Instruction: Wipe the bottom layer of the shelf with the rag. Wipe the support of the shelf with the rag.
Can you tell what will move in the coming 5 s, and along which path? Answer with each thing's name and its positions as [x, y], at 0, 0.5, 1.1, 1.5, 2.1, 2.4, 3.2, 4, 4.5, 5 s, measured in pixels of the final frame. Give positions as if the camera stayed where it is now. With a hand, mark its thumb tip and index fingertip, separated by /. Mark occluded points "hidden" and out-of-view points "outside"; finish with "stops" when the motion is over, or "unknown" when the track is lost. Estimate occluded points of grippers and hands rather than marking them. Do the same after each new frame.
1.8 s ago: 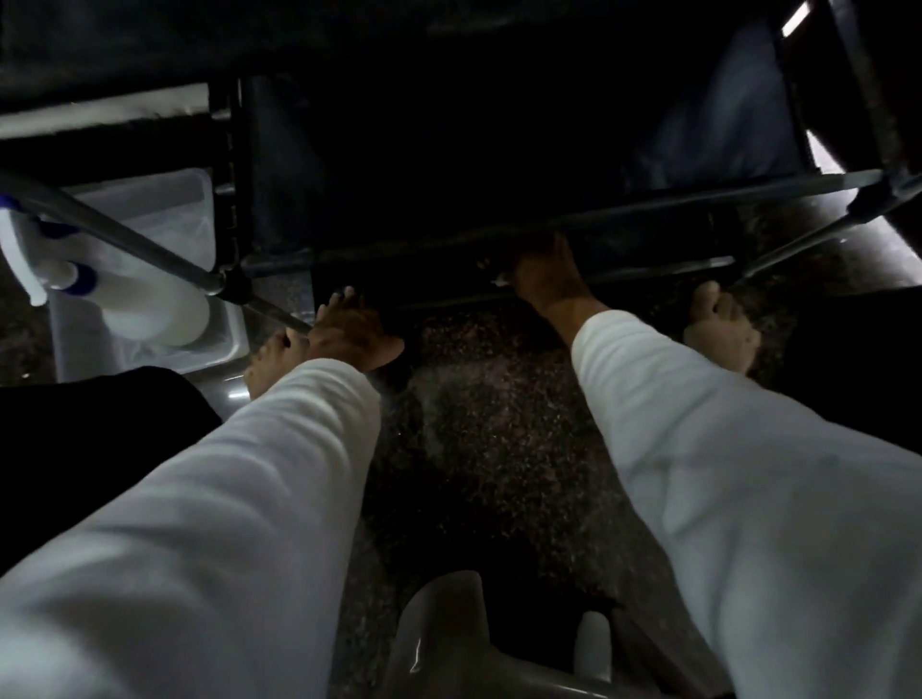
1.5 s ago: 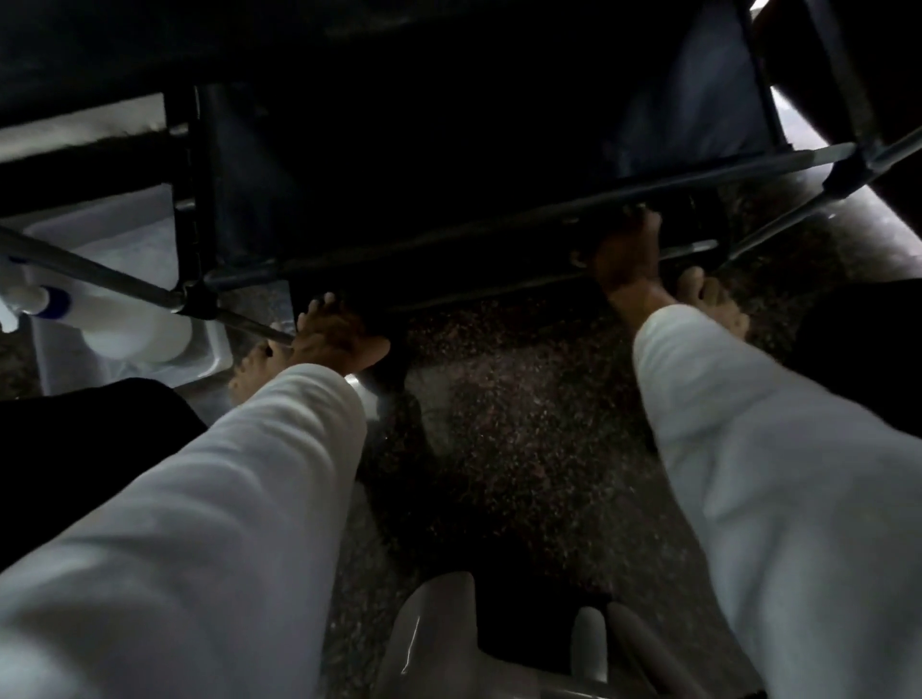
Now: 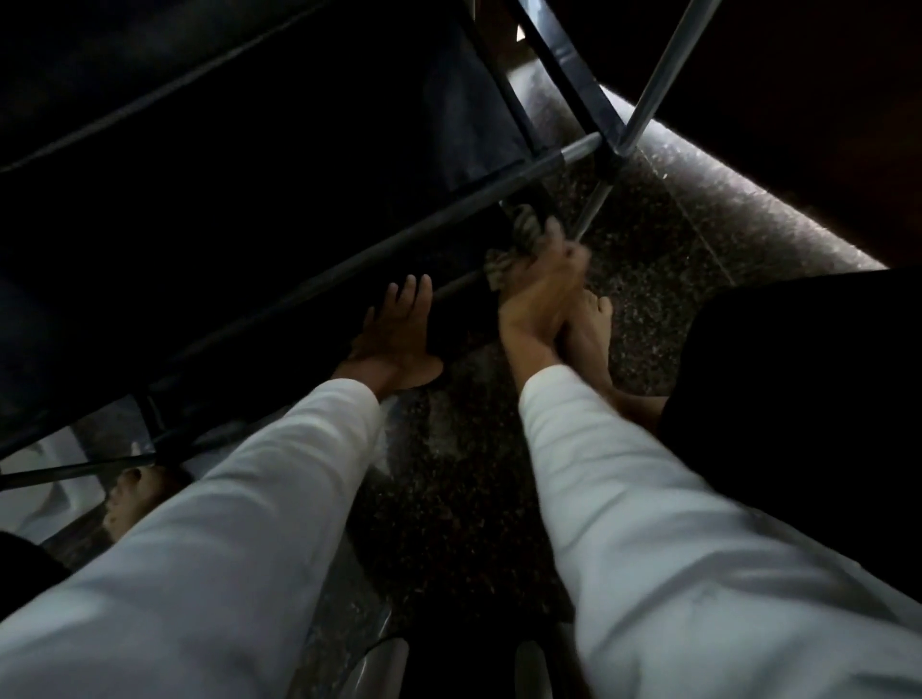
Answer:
checkered rag: [513, 245] [475, 263] [374, 326] [508, 257] [393, 314] [459, 260] hidden hidden hidden hidden
left hand: [435, 358]/[422, 275] [469, 351]/[451, 271] [385, 391]/[353, 309] [401, 391]/[368, 301] [396, 368]/[373, 292] [438, 325]/[432, 262] unknown
right hand: [540, 300]/[554, 275] [525, 299]/[530, 280] [553, 310]/[551, 287] [537, 296]/[541, 274] [538, 279]/[525, 270] [468, 279]/[470, 244] unknown

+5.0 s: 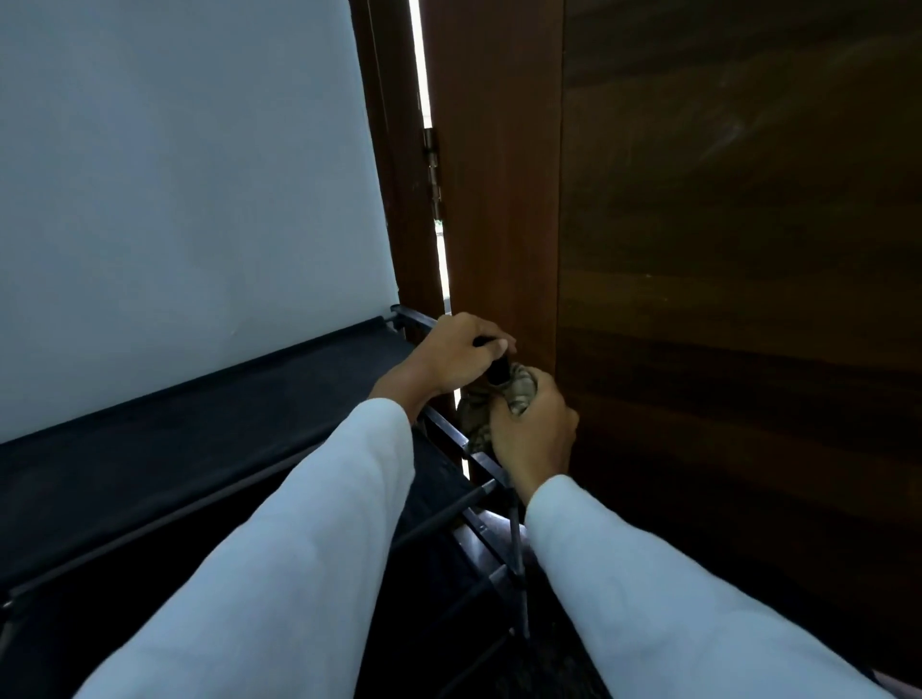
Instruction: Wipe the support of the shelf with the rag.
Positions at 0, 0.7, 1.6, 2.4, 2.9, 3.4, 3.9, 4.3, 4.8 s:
checkered rag: [498, 398] [502, 464] [512, 419] [511, 446] [518, 495] [497, 505] [509, 520] [512, 537] [514, 518]
left hand: [502, 339]/[515, 345] [503, 346]/[515, 351] [489, 291]/[519, 313] [497, 298]/[522, 322] [498, 299]/[519, 322] [524, 359]/[520, 350] [489, 451]/[494, 446] [489, 491]/[516, 454] [488, 487]/[508, 450]
right hand: [499, 390]/[514, 365] [490, 444]/[501, 428] [499, 407]/[497, 382] [498, 430]/[496, 406] [504, 491]/[504, 464] [498, 487]/[525, 470] [507, 510]/[533, 495] [498, 533]/[505, 530] [497, 515]/[502, 502]

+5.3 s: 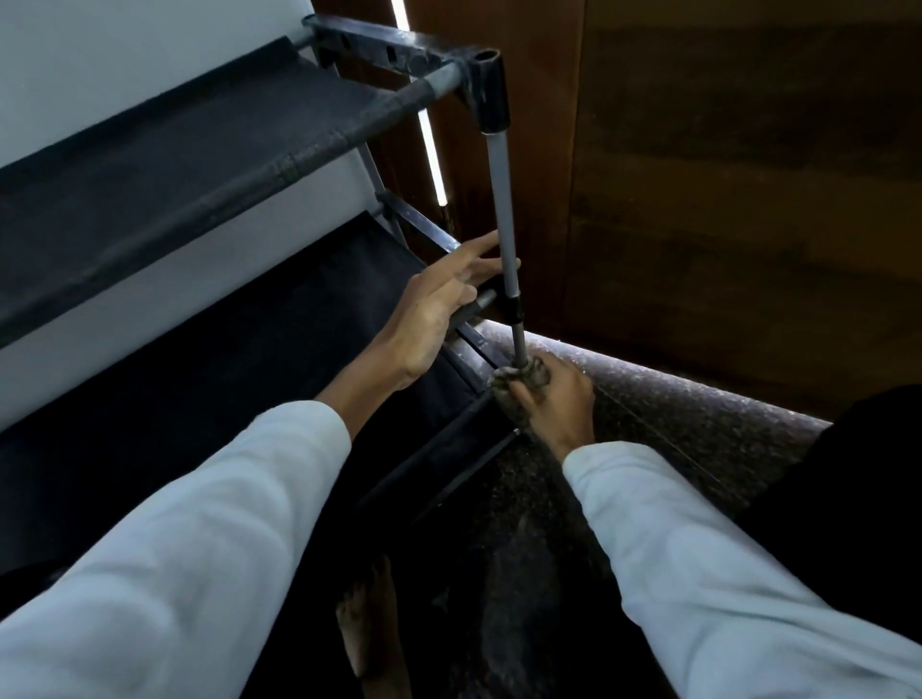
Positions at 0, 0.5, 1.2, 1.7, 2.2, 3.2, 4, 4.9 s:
checkered rag: [517, 383] [522, 388] [525, 376] [528, 385] [529, 423] [528, 427] [524, 430] [532, 404]
left hand: [470, 288]/[500, 246] [467, 303]/[496, 250] [470, 300]/[500, 255] [487, 380]/[495, 369] [502, 392]/[524, 358] [503, 381]/[522, 358] stops
right hand: [505, 381]/[517, 372] [504, 380]/[515, 367] [503, 369]/[517, 357] [513, 397]/[533, 374] [518, 422]/[532, 411] [518, 426]/[531, 417] [517, 432]/[532, 423] [522, 400]/[544, 383]

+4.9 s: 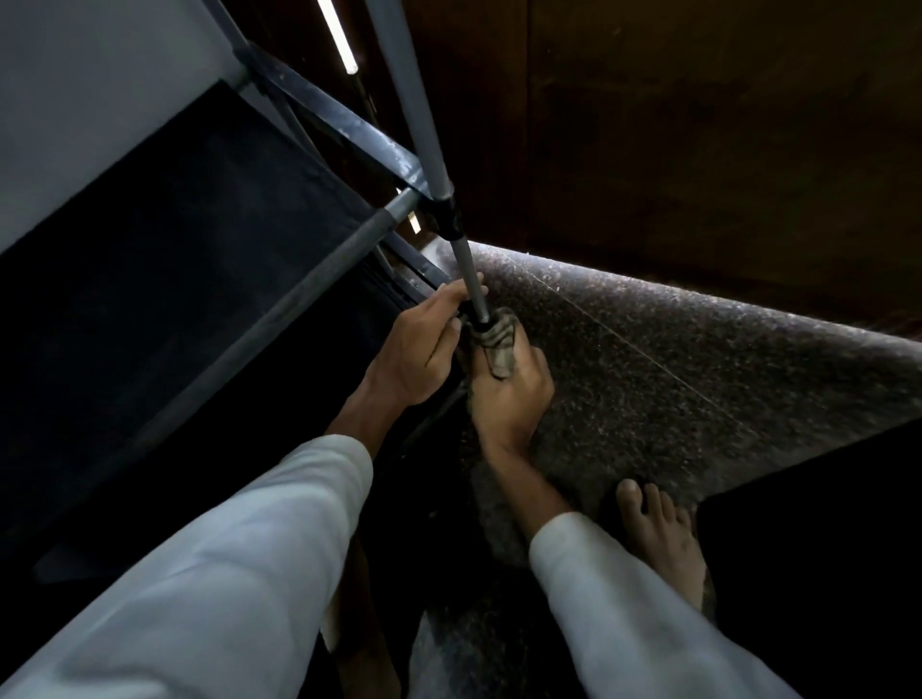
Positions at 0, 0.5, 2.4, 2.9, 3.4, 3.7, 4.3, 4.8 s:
checkered rag: [496, 342] [461, 396] [468, 301] [494, 364] [500, 374] [478, 401] [158, 644] outside
left hand: [454, 316]/[478, 286] [455, 314]/[479, 283] [456, 320]/[475, 320] [442, 327]/[479, 285] [449, 337]/[476, 280] [397, 432]/[417, 350] outside/[91, 607] outside
right hand: [482, 339]/[509, 313] [459, 392]/[466, 359] [458, 289]/[498, 244] [495, 363]/[508, 331] [507, 360]/[498, 346] [482, 389]/[471, 371] [173, 614]/[145, 552] outside

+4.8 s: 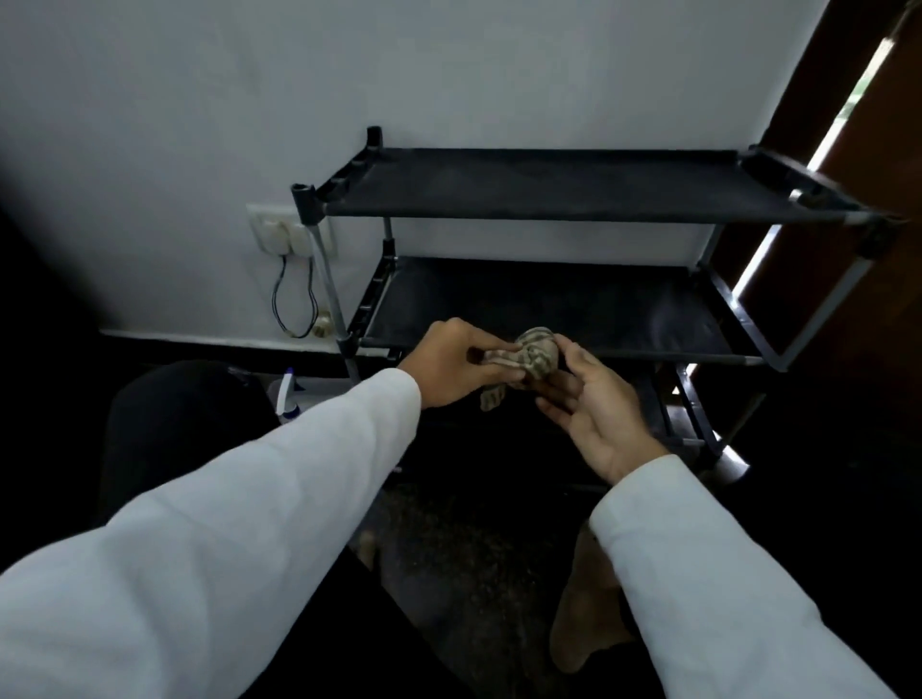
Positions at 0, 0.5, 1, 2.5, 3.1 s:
checkered rag: [524, 360] [481, 345] [388, 281] [329, 274] [319, 249]
left hand: [514, 374]/[516, 351] [458, 354]/[457, 341] [283, 179]/[299, 172] [215, 124]/[304, 105] [201, 111]/[278, 88]
right hand: [567, 347]/[548, 337] [453, 345]/[479, 327] [371, 284]/[406, 259] [316, 277]/[332, 287] [309, 248]/[325, 256]

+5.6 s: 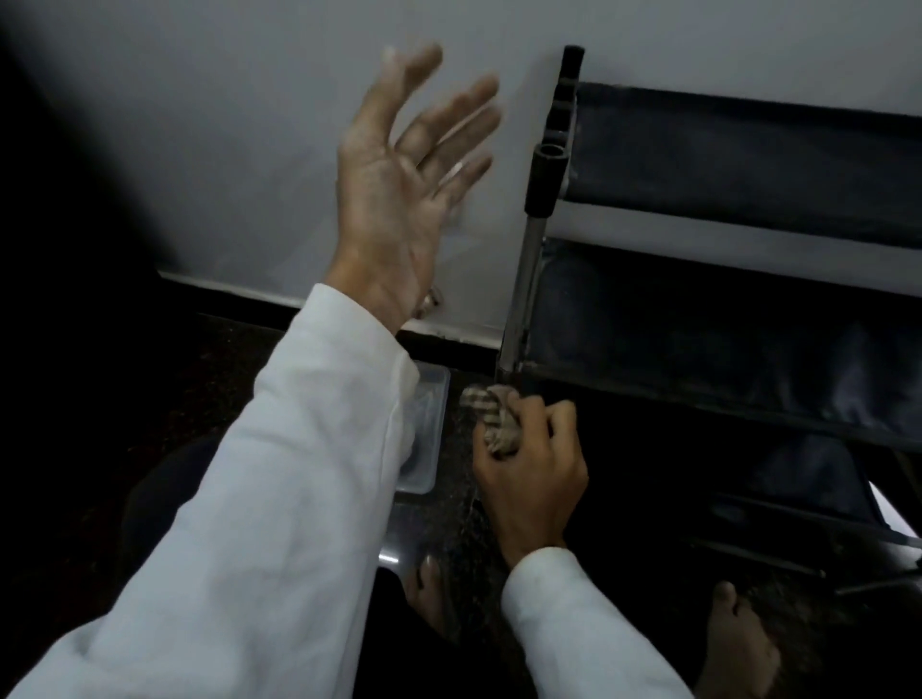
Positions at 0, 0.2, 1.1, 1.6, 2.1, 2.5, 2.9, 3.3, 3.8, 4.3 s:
checkered rag: [493, 415] [494, 475] [495, 395] [457, 448] [515, 416] [498, 456] [507, 415] [507, 429] [494, 453] [508, 408]
left hand: [387, 64]/[434, 62] [473, 214]/[503, 232] [485, 261]/[546, 329] [488, 251]/[556, 331] [459, 298]/[550, 333] [458, 305]/[549, 335] [456, 305]/[547, 341] [487, 309]/[548, 356] [483, 308]/[554, 341] [470, 307]/[550, 339]
right hand: [488, 419]/[509, 421] [477, 475]/[504, 477] [509, 389]/[520, 365] [471, 452]/[455, 435] [505, 412]/[532, 411] [488, 457]/[503, 441] [501, 421]/[515, 389] [501, 429]/[508, 402] [488, 465]/[504, 437] [493, 402]/[514, 388]

